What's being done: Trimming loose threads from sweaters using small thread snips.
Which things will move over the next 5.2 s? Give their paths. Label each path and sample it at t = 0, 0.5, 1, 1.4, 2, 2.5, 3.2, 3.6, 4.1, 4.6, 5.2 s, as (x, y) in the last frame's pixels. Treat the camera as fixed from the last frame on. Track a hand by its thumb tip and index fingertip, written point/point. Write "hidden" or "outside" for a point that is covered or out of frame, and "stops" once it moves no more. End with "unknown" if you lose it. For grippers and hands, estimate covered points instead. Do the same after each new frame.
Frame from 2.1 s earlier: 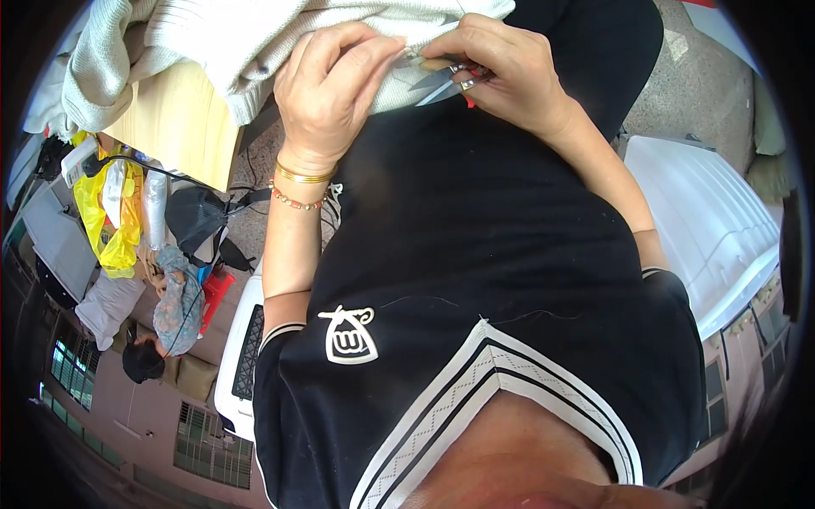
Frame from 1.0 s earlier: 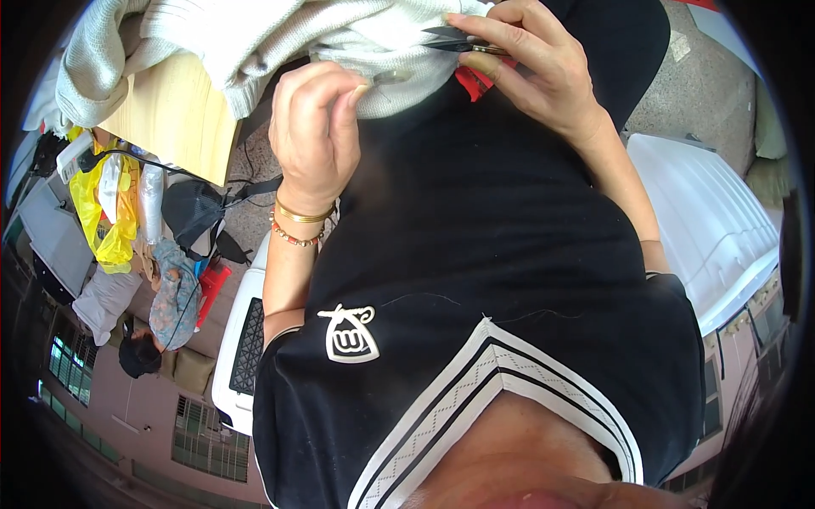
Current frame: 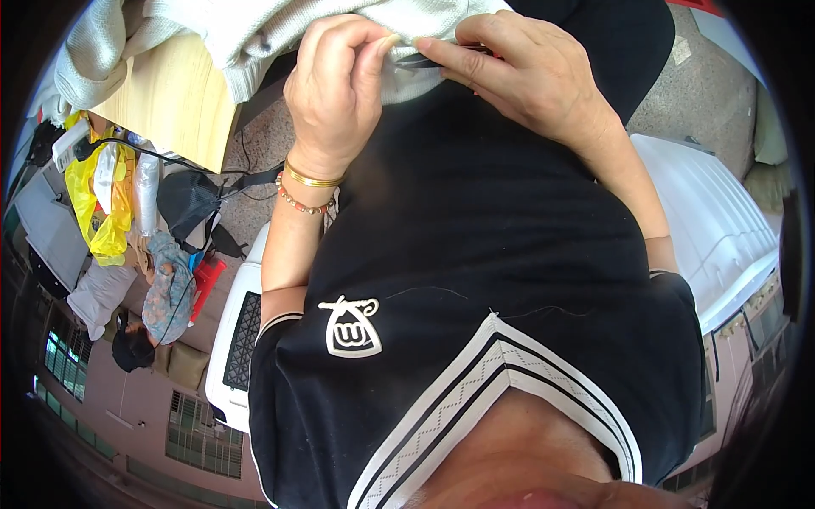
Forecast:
small metal thread snips: (420, 60) (439, 34) (449, 45) (436, 49) (426, 50) (424, 50) (424, 47) (421, 50) (432, 43) (488, 46) (463, 41)
off-white buttoned knit sweater: (299, 18) (335, 33) (341, 32) (357, 27) (370, 37) (360, 39) (362, 33) (360, 34) (354, 42) (355, 41) (352, 24)
left hand: (392, 39)/(379, 32) (330, 57)/(326, 50) (374, 68)/(355, 35) (383, 56)/(391, 30) (375, 57)/(365, 49) (369, 80)/(355, 56) (380, 59)/(381, 47) (390, 73)/(390, 64) (323, 71)/(319, 57) (322, 79)/(303, 43) (354, 49)/(353, 17)
right hand: (453, 72)/(418, 44) (464, 47)/(455, 16) (461, 63)/(440, 23) (465, 61)/(434, 30) (468, 55)/(417, 31) (438, 53)/(409, 23) (450, 59)/(423, 22) (446, 61)/(418, 26) (453, 53)/(423, 24) (487, 47)/(472, 24) (475, 58)/outside

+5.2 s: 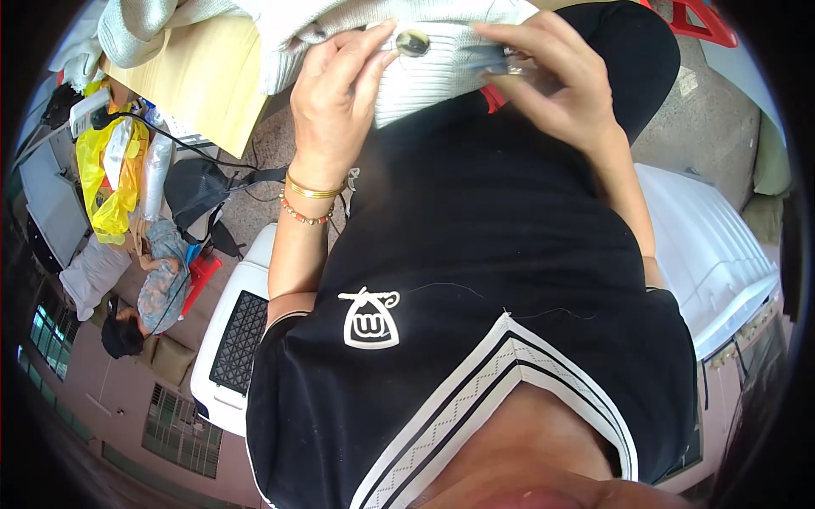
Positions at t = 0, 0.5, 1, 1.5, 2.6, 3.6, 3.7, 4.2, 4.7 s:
small metal thread snips: (492, 60) (450, 77) (457, 71) (454, 70) (434, 65) hidden hidden hidden hidden
off-white buttoned knit sweater: (388, 32) (391, 45) (391, 41) (395, 37) (385, 35) outside outside hidden (785, 284)
left hand: (387, 56)/(391, 25) (391, 54)/(396, 32) (392, 61)/(395, 47) (397, 57)/(395, 45) (414, 60)/(409, 51) unknown
right hand: (500, 76)/(480, 17) (452, 64)/(430, 48) (459, 59)/(431, 43) (462, 64)/(430, 41) (475, 78)/(440, 47) (548, 1)/outside outside unknown

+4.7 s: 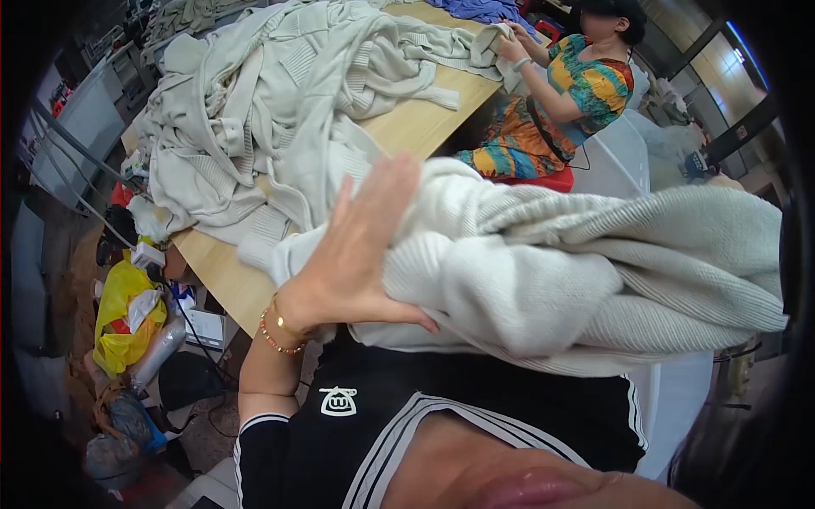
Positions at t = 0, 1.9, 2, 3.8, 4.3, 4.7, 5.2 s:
off-white buttoned knit sweater: (312, 191) (456, 251) (460, 253) (366, 244) (310, 148) (312, 170) (342, 232)
left hand: (416, 325)/(401, 179) (493, 294)/(493, 277) (490, 284)/(492, 275) (265, 264)/(263, 248) (366, 248)/(343, 212) (150, 196)/(158, 180) (330, 238)/(296, 211)
right hand: (375, 143)/(376, 109) (504, 155)/(510, 165) (508, 172)/(515, 183) (463, 96)/(454, 101) outside unknown

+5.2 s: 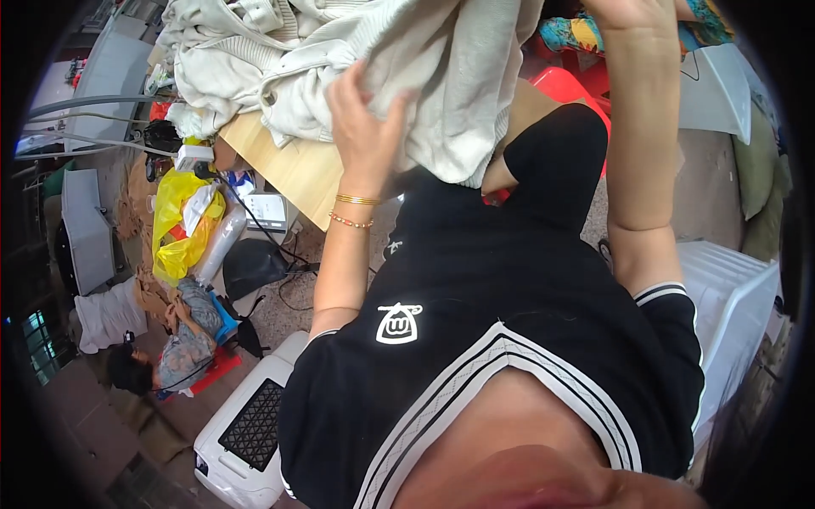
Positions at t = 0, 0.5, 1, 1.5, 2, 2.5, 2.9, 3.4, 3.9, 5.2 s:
small metal thread snips: hidden hidden outside (398, 91) (368, 98) (353, 100) (376, 104) (366, 100) (355, 97) hidden
off-white buttoned knit sweater: (427, 83) (448, 45) (418, 102) (417, 118) (392, 120) (388, 122) (388, 125) (397, 123) (389, 124) (392, 135)
left hand: (410, 91)/(365, 60) (382, 112)/(384, 76) (329, 103)/(343, 85) (354, 116)/(326, 93) (342, 114)/(338, 112) (340, 116)/(335, 118) (335, 108)/(328, 105) (328, 108)/(325, 105) (328, 99)/(326, 98) (274, 113)/(279, 111)

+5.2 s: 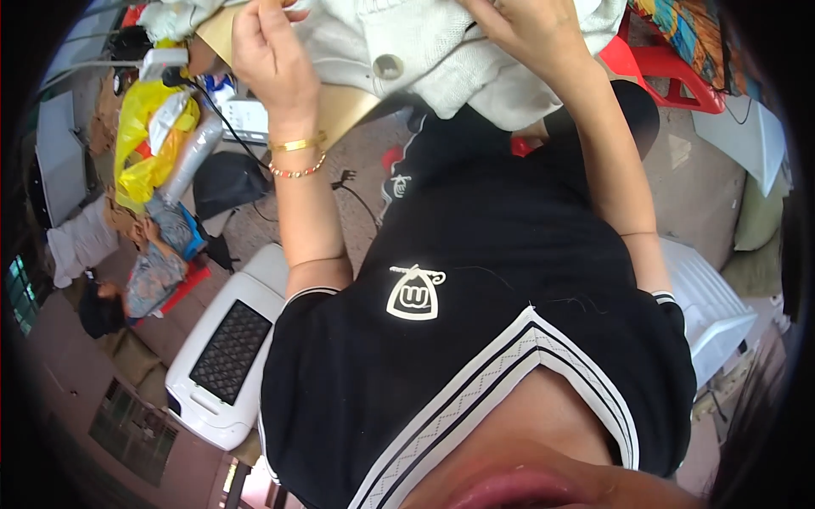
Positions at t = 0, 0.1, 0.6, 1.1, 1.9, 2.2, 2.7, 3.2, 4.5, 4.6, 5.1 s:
small metal thread snips: hidden hidden (417, 65) (407, 65) (424, 61) (430, 45) (435, 42) (418, 50) (413, 34) (418, 33) (449, 20)
off-white buttoned knit sweater: (439, 53) (444, 56) (436, 52) (431, 53) (437, 60) (444, 61) (446, 67) (436, 69) (449, 69) (449, 69) outside
left hand: (279, 2)/(285, 1) (316, 28)/(315, 25) (396, 81)/(386, 77) (394, 85)/(384, 83) (393, 75)/(390, 73) (383, 71)/(379, 70) (385, 50)/(379, 47) (373, 28)/(366, 27) (373, 16)/(370, 14) (350, 28)/(351, 24) (356, 61)/(350, 55)
right hand: outside (470, 8)/outside (436, 79)/(410, 50) (425, 75)/(396, 48) (425, 65)/(407, 42) (424, 55)/(411, 38) (423, 55)/(412, 32) (430, 58)/(419, 28) (440, 41)/(414, 19) (440, 43)/(420, 18) (447, 36)/outside

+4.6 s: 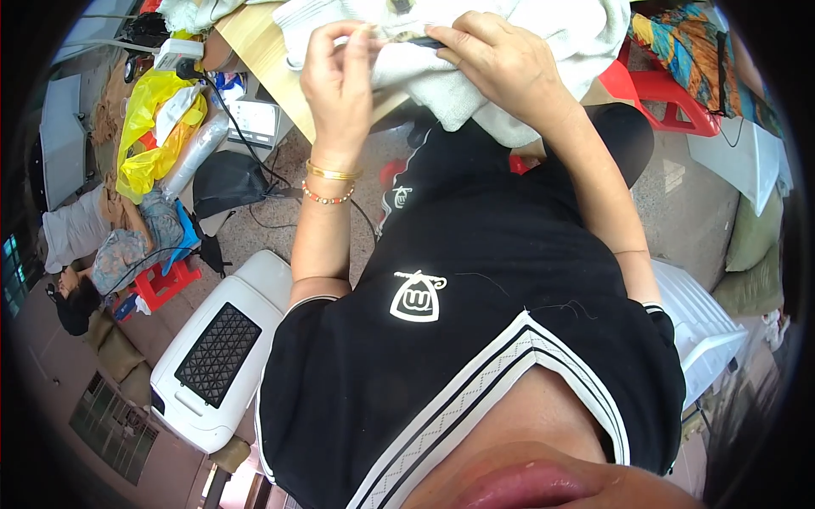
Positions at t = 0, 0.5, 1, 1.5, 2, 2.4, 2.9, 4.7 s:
small metal thread snips: (424, 43) (454, 33) (523, 45) (582, 37) (575, 41) (522, 35) (531, 39) (508, 26)
off-white buttoned knit sweater: (452, 79) outside (552, 7) (500, 60) (517, 64) (505, 61) (505, 61) (502, 74)
left hand: (360, 34)/(361, 30) (363, 66)/(357, 61) outside (442, 39)/(449, 11) (485, 46)/(473, 22) (484, 46)/(480, 21) (495, 20)/(523, 13) (477, 12)/(476, 7)
right hand: (444, 54)/(428, 29) (451, 48)/(443, 3) (495, 55)/(487, 37) (563, 35)/(565, 35) (564, 53)/(587, 23) (527, 55)/(523, 23) (535, 59)/(531, 30) (519, 41)/(518, 17)

